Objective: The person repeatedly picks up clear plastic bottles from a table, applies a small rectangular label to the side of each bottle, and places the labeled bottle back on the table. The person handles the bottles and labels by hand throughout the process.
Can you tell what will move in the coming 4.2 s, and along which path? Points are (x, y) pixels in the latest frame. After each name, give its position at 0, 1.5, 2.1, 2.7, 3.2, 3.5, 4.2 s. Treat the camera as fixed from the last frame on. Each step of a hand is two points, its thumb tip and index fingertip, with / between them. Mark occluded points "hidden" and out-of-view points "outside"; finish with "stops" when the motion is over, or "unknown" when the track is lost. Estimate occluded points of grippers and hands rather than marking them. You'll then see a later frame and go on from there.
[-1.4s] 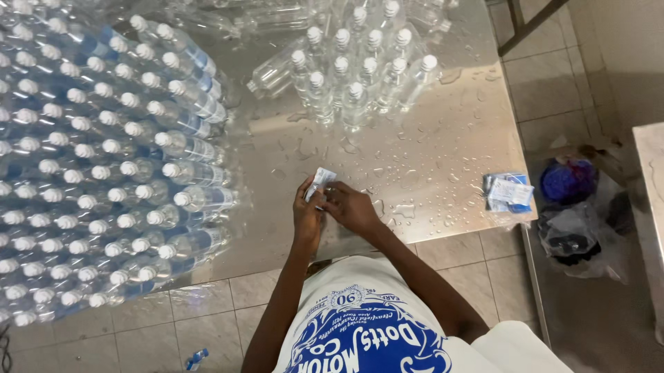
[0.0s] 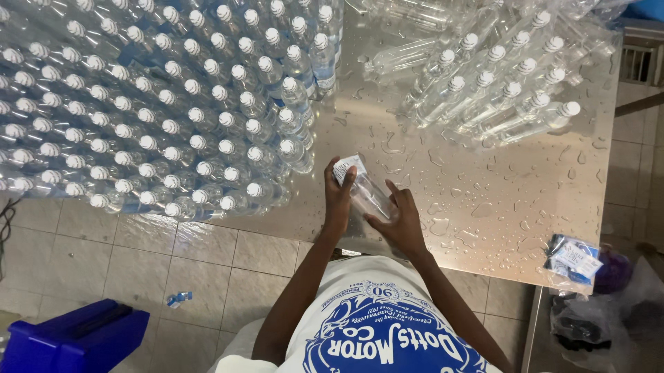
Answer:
clear plastic bottle with white cap: (367, 193) (355, 187) (306, 194) hidden hidden hidden hidden
blue and white label sleeve: (349, 170) (363, 212) hidden hidden hidden hidden hidden
blue and white label sleeve: hidden hidden hidden hidden (579, 262) (571, 244) (396, 199)
left hand: (352, 167)/(335, 157) (366, 166)/(353, 148) (319, 202)/(280, 175) (345, 214)/(334, 193) (431, 226)/(432, 204) (449, 230)/(446, 211) (392, 196)/(390, 186)
right hand: (366, 218)/(388, 182) (344, 225)/(372, 173) (303, 204)/(309, 169) (432, 190)/(439, 182) (580, 271)/(581, 266) (559, 250)/(565, 249) (504, 134)/(551, 125)

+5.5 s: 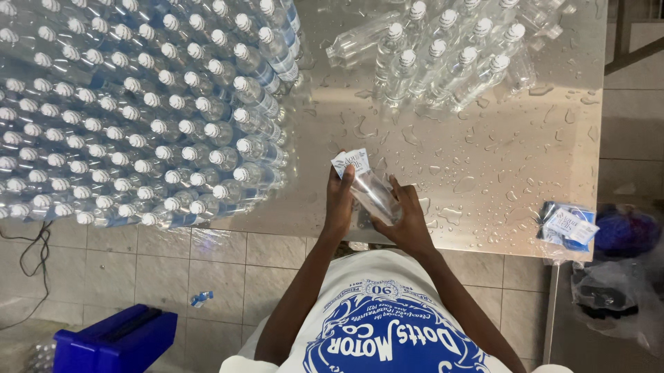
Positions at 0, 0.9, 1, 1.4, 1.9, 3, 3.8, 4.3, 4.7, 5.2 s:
clear plastic bottle with white cap: (370, 191) (359, 173) (353, 170) (343, 174) (294, 200) hidden hidden hidden hidden hidden
clear plastic bottle with white cap: (477, 84) (477, 84) (477, 84) (477, 84) (477, 84) (477, 84) (477, 84) (456, 127) (389, 184) (365, 179)
blue and white label sleeve: (351, 164) (366, 192) (362, 194) (353, 198) hidden hidden hidden hidden hidden hidden
blue and white label sleeve: hidden hidden hidden hidden hidden (573, 230) (390, 178) (352, 166) (357, 158) (355, 167)
left hand: (350, 165)/(348, 155) (360, 161)/(345, 143) (360, 158)/(346, 141) (353, 164)/(338, 145) (309, 199)/(278, 182) (385, 194)/(365, 177) (387, 175)/(381, 159) (339, 158)/(340, 158) (338, 156)/(341, 156) (359, 173)/(338, 152)
right hand: (373, 221)/(392, 176) (352, 204)/(373, 163) (345, 204)/(368, 166) (336, 209)/(360, 166) (300, 212)/(296, 180) (562, 228)/(569, 233) (453, 131)/(471, 118) (438, 139)/(469, 115) (396, 211)/(407, 178) (368, 208)/(392, 170)

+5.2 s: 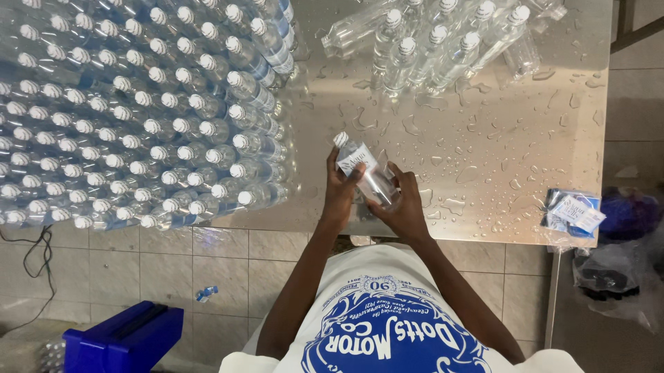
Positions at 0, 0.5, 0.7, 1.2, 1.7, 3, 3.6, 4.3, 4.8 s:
clear plastic bottle with white cap: (367, 173) (358, 174) (363, 166) (348, 164) (342, 166) hidden hidden hidden hidden
clear plastic bottle with white cap: (452, 66) (452, 66) (452, 66) (452, 66) (452, 66) (452, 66) (452, 66) (452, 74) (386, 180)
blue and white label sleeve: (357, 162) (363, 183) (367, 177) (357, 188) (344, 188) hidden hidden hidden hidden
blue and white label sleeve: hidden hidden hidden hidden hidden (574, 219) (483, 184) (343, 164) (339, 152)
left hand: (361, 168)/(338, 147) (364, 161)/(351, 137) (375, 164)/(359, 136) (354, 152)/(342, 131) (365, 168)/(340, 135) (416, 209)/(412, 187) (442, 199)/(432, 165) (335, 158)/(332, 155) (325, 144)/(334, 147)
right hand: (371, 203)/(394, 163) (358, 197)/(382, 153) (348, 194)/(368, 149) (335, 200)/(368, 151) (339, 180)/(357, 129) (566, 224)/(588, 229) (494, 195)/(495, 193) (431, 85)/(472, 70) (398, 205)/(402, 168)

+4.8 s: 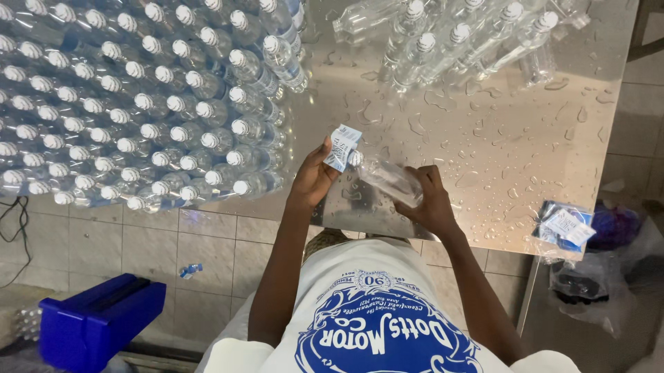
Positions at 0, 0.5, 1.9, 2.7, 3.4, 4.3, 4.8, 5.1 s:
clear plastic bottle with white cap: (388, 179) (372, 175) (355, 161) (349, 157) (287, 97) hidden hidden hidden
blue and white label sleeve: (342, 147) (359, 154) (363, 188) (351, 182) hidden hidden hidden hidden
blue and white label sleeve: hidden hidden hidden hidden hidden (580, 234) (418, 181) (367, 161)
left hand: (329, 137)/(338, 141) (349, 152)/(336, 130) (364, 151)/(351, 129) (364, 162)/(346, 121) (310, 173)/(286, 147) (434, 208)/(433, 186) (411, 177)/(407, 155) (358, 155)/(349, 146)
right hand: (397, 206)/(405, 169) (377, 204)/(393, 168) (341, 191)/(368, 148) (346, 175)/(377, 126) (271, 112)/(284, 70) (575, 233)/(580, 238) (422, 191)/(429, 183) (407, 102)/(432, 88)

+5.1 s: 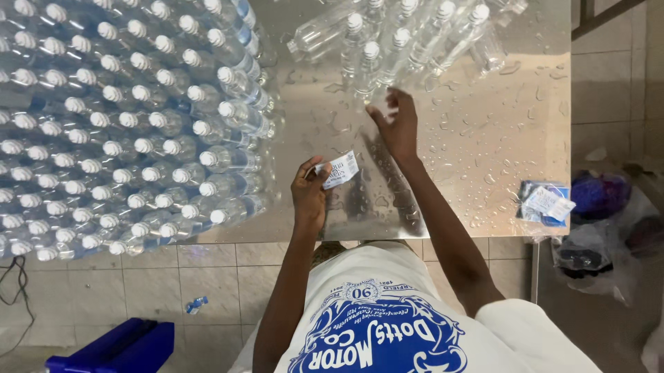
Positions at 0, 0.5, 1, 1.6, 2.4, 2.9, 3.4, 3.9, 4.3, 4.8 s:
clear plastic bottle with white cap: (366, 76) (370, 90) (354, 187) (343, 179) (365, 176) (356, 193) (343, 177) (334, 169) (330, 169) (330, 175)
blue and white label sleeve: (339, 170) (305, 171) (321, 158) (332, 160) (366, 178) (357, 195) (348, 197) (345, 198) (343, 199) (332, 201)
blue and white label sleeve: hidden hidden hidden hidden (329, 185) (331, 166) (311, 154) (297, 145) (292, 146) (311, 167)
left hand: (328, 166)/(320, 158) (288, 160)/(297, 164) (301, 147)/(306, 156) (317, 158)/(325, 149) (326, 182)/(323, 159) (369, 176)/(351, 156) (350, 156)/(330, 141) (327, 140)/(316, 129) (324, 140)/(314, 126) (355, 172)/(323, 140)
right hand: (368, 108)/(389, 91) (355, 98)/(380, 85) (358, 210)/(371, 176) (341, 203)/(362, 171) (361, 199)/(374, 158) (348, 212)/(360, 159) (334, 219)/(342, 183) (329, 222)/(342, 186) (330, 223)/(342, 185) (326, 203)/(351, 140)

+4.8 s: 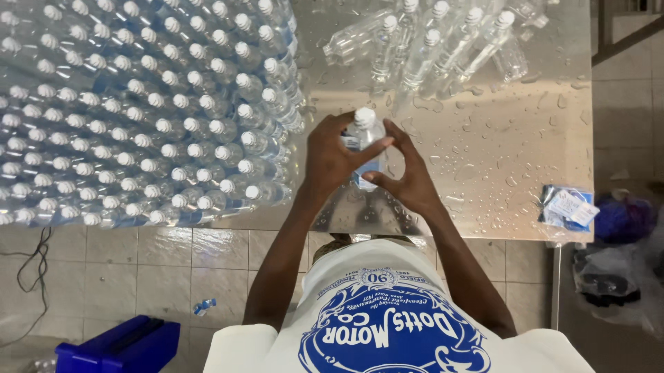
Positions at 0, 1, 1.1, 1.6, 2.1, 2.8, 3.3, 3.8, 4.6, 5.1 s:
clear plastic bottle with white cap: (419, 63) (419, 63) (419, 63) (403, 120) (386, 169) (366, 155) (365, 164) (356, 156) (287, 167) hidden
blue and white label sleeve: (350, 141) (317, 189) (320, 188) (332, 155) (349, 149) (366, 166) (368, 173) (368, 183) hidden hidden
left hand: (391, 145)/(362, 117) (314, 186)/(303, 174) (319, 183)/(311, 179) (322, 148)/(324, 152) (340, 146)/(341, 152) (373, 176)/(359, 165) (371, 156)/(358, 137) (365, 138)/(353, 129) (300, 197)/(263, 177) (372, 187)/(364, 158)
right hand: (361, 175)/(387, 120) (341, 100)/(359, 82) (400, 87)/(429, 73) (393, 143)/(412, 116) (396, 198)/(404, 166) (370, 190)/(393, 143) (347, 187)/(370, 135) (346, 193)/(371, 148) (278, 180)/(280, 148) (495, 178)/(505, 173)

